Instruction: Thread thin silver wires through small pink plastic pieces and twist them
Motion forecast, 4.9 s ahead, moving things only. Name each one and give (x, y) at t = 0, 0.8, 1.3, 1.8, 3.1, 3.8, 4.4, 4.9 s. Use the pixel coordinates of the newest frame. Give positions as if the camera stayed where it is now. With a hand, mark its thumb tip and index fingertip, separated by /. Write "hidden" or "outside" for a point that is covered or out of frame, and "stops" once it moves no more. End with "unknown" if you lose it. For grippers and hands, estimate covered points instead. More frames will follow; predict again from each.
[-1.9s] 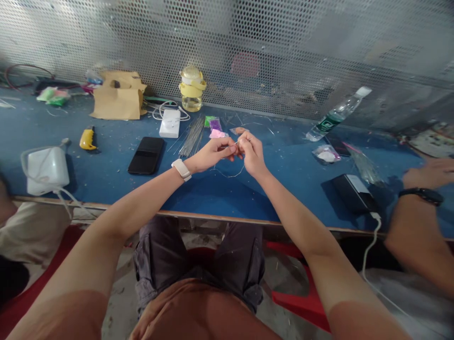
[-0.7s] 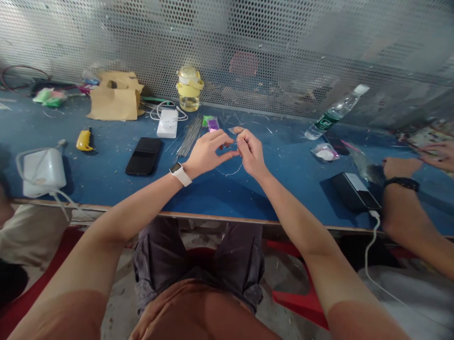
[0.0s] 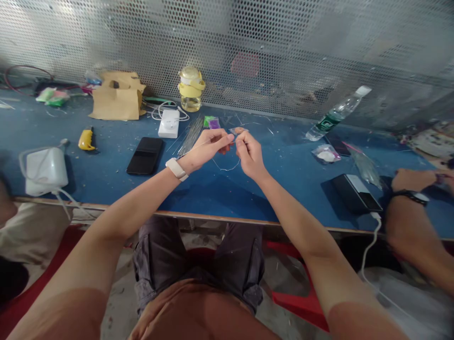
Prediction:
bent thin silver wire with pink piece: (230, 162) (236, 143) (232, 143) (225, 144) (226, 149) (241, 137) (231, 155) (232, 156)
left hand: (239, 133)/(228, 148) (221, 144)/(227, 140) (224, 146)/(228, 142) (207, 146)/(209, 149) (204, 148)/(206, 151) (209, 146)/(212, 148) (230, 138)/(234, 121) (228, 138)/(237, 131)
right hand: (237, 140)/(237, 151) (250, 132)/(247, 145) (253, 136)/(246, 146) (247, 137)/(238, 146) (242, 143)/(238, 153) (265, 128)/(252, 134) (241, 134)/(237, 146) (241, 138)/(238, 150)

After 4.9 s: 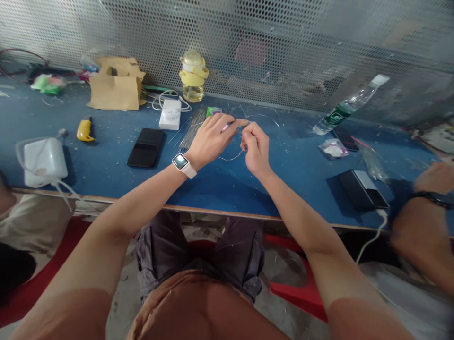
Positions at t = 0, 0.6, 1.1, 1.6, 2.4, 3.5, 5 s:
bent thin silver wire with pink piece: (236, 149) (238, 152) (233, 152) (235, 150) (235, 156) (230, 157) (233, 149)
thin silver wire: (228, 117) (225, 114) (222, 109) (222, 113) hidden hidden hidden
left hand: (232, 130)/(242, 123) (235, 138)/(237, 144) (234, 134)/(238, 134) (233, 137)/(233, 143) (229, 141)/(237, 136) (240, 134)/(227, 143) (233, 123)/(236, 123)
right hand: (247, 130)/(243, 143) (244, 133)/(245, 146) (240, 129)/(239, 144) (241, 132)/(242, 144) (243, 131)/(240, 144) (239, 136)/(238, 146) (243, 125)/(240, 140)

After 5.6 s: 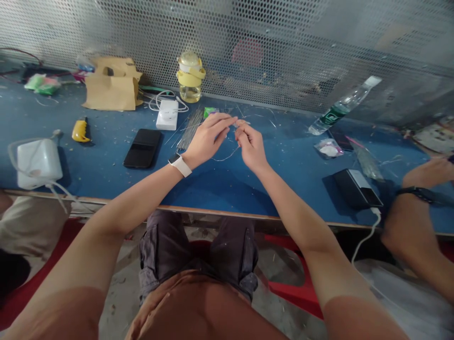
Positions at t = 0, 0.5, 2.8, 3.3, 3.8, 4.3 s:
left hand: (226, 127)/(238, 121) (227, 131)/(234, 133) (227, 141)/(230, 141) (222, 135)/(226, 131) (220, 141)/(227, 130) (219, 140)/(223, 135)

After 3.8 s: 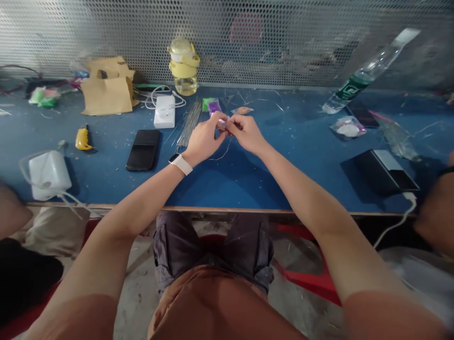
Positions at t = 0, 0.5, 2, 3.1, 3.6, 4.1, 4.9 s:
bent thin silver wire with pink piece: (226, 147) (227, 145) (229, 128) (228, 120) (231, 123) (223, 136) (221, 145)
left hand: (221, 134)/(227, 121) (220, 134)/(224, 128) (227, 139)/(232, 131) (216, 126)/(219, 127) (228, 133)/(229, 135) (224, 116)/(220, 125) (221, 123)/(227, 120)
right hand: (225, 120)/(226, 131) (226, 119)/(229, 129) (229, 116)/(229, 126) (237, 117)/(237, 122) (237, 120)/(237, 126) (228, 130)/(228, 135) (225, 129)/(225, 135)

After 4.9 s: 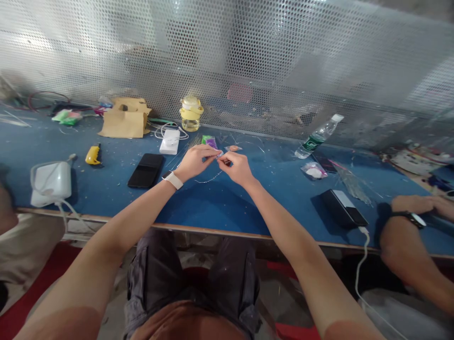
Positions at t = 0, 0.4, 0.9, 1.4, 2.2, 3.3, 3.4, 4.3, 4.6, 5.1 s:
left hand: (216, 156)/(221, 154) (216, 155)/(222, 155) (217, 157)/(221, 158) (216, 160)/(218, 159) (220, 170)/(221, 165) (221, 176)/(215, 169) (221, 176)/(215, 168) (221, 152)/(214, 166) (220, 147)/(210, 162) (218, 148)/(213, 161)

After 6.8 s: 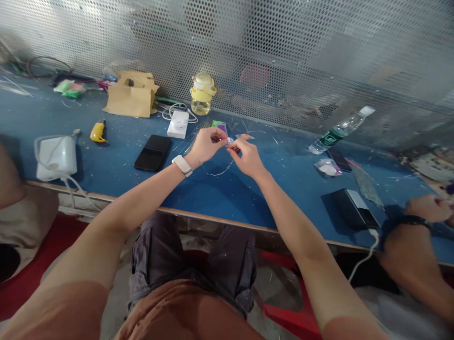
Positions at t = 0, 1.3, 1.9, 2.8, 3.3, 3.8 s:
left hand: (225, 141)/(225, 140) (225, 151)/(229, 147) (227, 155)/(231, 151) (227, 151)/(226, 154) (230, 153)/(229, 151) (233, 159)/(229, 144)

